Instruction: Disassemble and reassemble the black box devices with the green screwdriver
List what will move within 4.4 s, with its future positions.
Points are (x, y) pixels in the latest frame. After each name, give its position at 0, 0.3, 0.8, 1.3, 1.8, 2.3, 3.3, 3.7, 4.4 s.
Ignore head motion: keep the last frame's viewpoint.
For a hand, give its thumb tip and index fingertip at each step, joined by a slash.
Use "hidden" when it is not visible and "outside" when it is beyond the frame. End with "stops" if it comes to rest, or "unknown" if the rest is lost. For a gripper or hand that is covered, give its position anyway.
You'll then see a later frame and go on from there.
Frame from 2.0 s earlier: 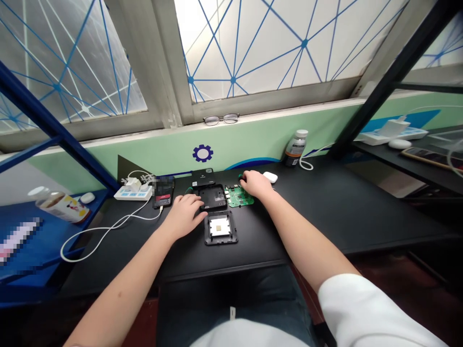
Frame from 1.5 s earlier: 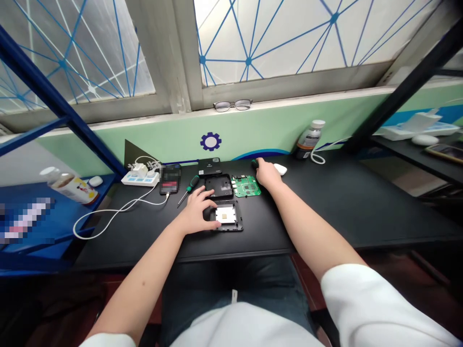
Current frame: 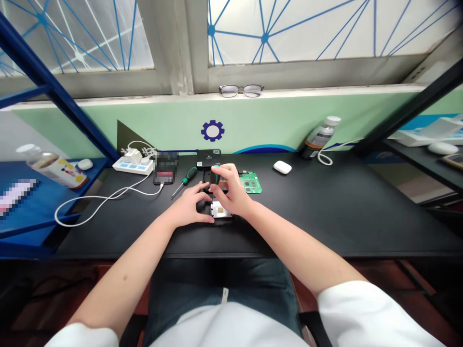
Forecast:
left hand: (211, 221)/(211, 204) (212, 221)/(213, 204) (212, 221)/(212, 204) (213, 222)/(212, 205) (212, 221)/(211, 206) (212, 221)/(212, 206) (206, 205)/(209, 202) stops
right hand: (214, 186)/(209, 169) (213, 186)/(209, 171) (213, 185)/(211, 171) (210, 185)/(211, 172) (217, 182)/(208, 174) (213, 186)/(221, 176) (218, 178)/(219, 171) (225, 171)/(215, 172) (227, 171)/(212, 172)

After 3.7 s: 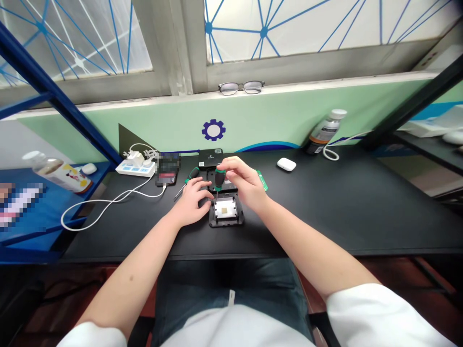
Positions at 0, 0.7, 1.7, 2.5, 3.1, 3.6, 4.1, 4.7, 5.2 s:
green and black screwdriver: (219, 180) (219, 180) (221, 178) (222, 177) (227, 174) (226, 176) (226, 177) (221, 182) (216, 187)
left hand: (208, 202)/(212, 201) (209, 202)/(214, 202) (210, 198)/(216, 201) (214, 198)/(215, 201) (198, 187)/(200, 187) (195, 187)/(197, 189) (190, 183)/(192, 185) (211, 216)/(220, 205) (213, 216)/(220, 207)
right hand: (228, 169)/(218, 171) (230, 170)/(214, 171) (215, 185)/(222, 172) (223, 179)/(217, 164) (225, 177)/(222, 163) (222, 180)/(219, 168) (223, 181)/(219, 169) (217, 189)/(215, 174) (212, 194)/(209, 181)

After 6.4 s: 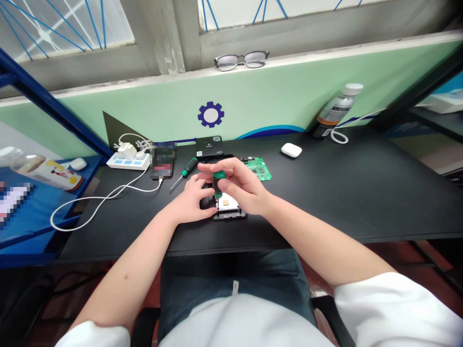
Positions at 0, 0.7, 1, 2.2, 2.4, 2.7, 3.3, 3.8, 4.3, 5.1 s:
green and black screwdriver: (218, 183) (222, 181) (217, 185) (218, 180) (223, 171) (245, 148) (244, 163) (243, 167) (242, 171) (240, 172)
left hand: (215, 210)/(220, 198) (215, 209)/(221, 199) (215, 210)/(220, 200) (217, 209)/(222, 209) (213, 199)/(214, 201) (193, 175)/(194, 177) (212, 190)/(218, 178) (231, 208)/(234, 200) stops
right hand: (220, 183)/(211, 175) (218, 184)/(219, 176) (229, 174)/(214, 180) (218, 187)/(209, 169) (219, 182)/(216, 159) (238, 157)/(242, 135) (237, 169)/(239, 150) (234, 173)/(237, 154) (231, 180)/(235, 159) (249, 162)/(238, 166)

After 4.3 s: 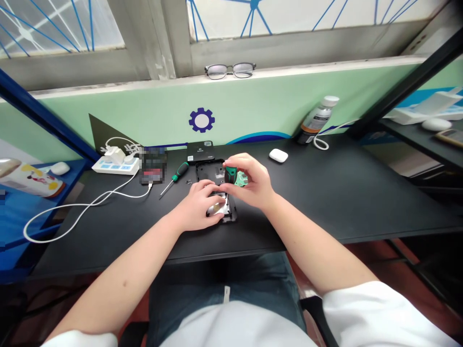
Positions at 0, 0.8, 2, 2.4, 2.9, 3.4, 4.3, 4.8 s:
left hand: (221, 212)/(223, 206) (221, 212)/(224, 205) (222, 210)/(225, 205) (222, 207)/(225, 206) (221, 204)/(223, 205) (223, 206)/(224, 206) (227, 204)/(226, 207) (228, 202)/(227, 207)
right hand: (220, 186)/(223, 165) (237, 168)/(227, 171) (234, 174)/(235, 166) (243, 161)/(232, 167) (237, 168)/(227, 168) (224, 183)/(236, 166) (229, 177)/(235, 162) (228, 176)/(223, 168)

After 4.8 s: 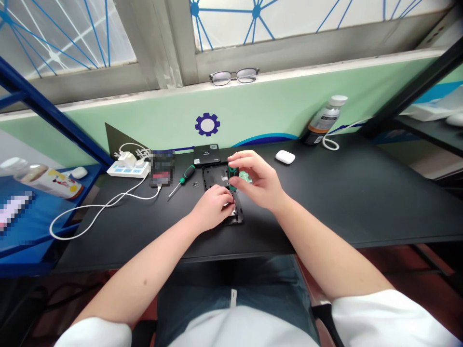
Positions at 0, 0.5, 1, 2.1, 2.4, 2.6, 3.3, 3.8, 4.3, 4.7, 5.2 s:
green and black screwdriver: (233, 177) (261, 155) (271, 152) (268, 169) stops
green circuit board: (245, 177) (245, 177) (245, 177) (245, 177) (245, 177) (245, 177) (245, 177) (245, 176) (241, 164) (213, 177) (213, 177)
silver metal plate: (232, 210) (232, 210) (232, 210) (232, 210) (219, 207) (234, 195) (250, 198) (250, 199) (250, 199) hidden hidden
left hand: (234, 204)/(233, 209) (201, 183)/(203, 186) (192, 184)/(196, 185) (209, 209)/(210, 188) (209, 209)/(209, 190) (210, 208)/(208, 191) (206, 200)/(207, 191) (204, 195)/(206, 188) (205, 194)/(207, 189) (205, 187)/(207, 173) (206, 188)/(208, 173)
right hand: (232, 178)/(228, 170) (264, 145)/(272, 136) (274, 141)/(278, 133) (229, 199)/(231, 193) (224, 218)/(213, 205) (237, 205)/(229, 193) (257, 206)/(252, 200) (252, 189)/(254, 192) (250, 163)/(247, 167) (220, 184)/(217, 185) (216, 185)/(213, 186)

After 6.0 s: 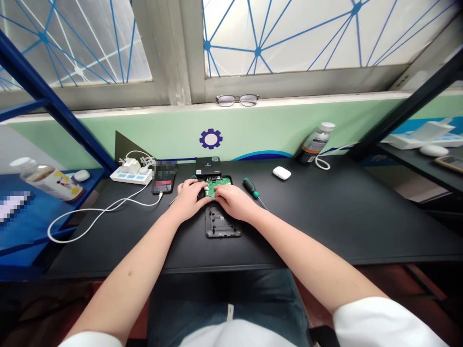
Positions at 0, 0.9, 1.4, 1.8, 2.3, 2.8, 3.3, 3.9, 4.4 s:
green and black screwdriver: (252, 190) (252, 190) (252, 190) (252, 190) (252, 190) (258, 191) (252, 177) (214, 188) (223, 181)
silver metal plate: hidden (248, 210) (242, 206) (218, 219) (219, 220) stops
left hand: (208, 198)/(208, 185) (210, 230)/(211, 212) (211, 230)/(212, 212) (209, 230)/(212, 213) (210, 230)/(211, 213) (186, 189)/(191, 190) (190, 194)/(194, 196) (188, 193)/(193, 196) (192, 195)/(197, 191)
right hand: (216, 198)/(215, 202) (247, 221)/(249, 207) (243, 215)/(238, 204) (215, 232)/(213, 214) (219, 235)/(223, 221) (249, 181)/(257, 175) (249, 165)/(255, 172) (219, 192)/(224, 185) (231, 179)/(234, 175)

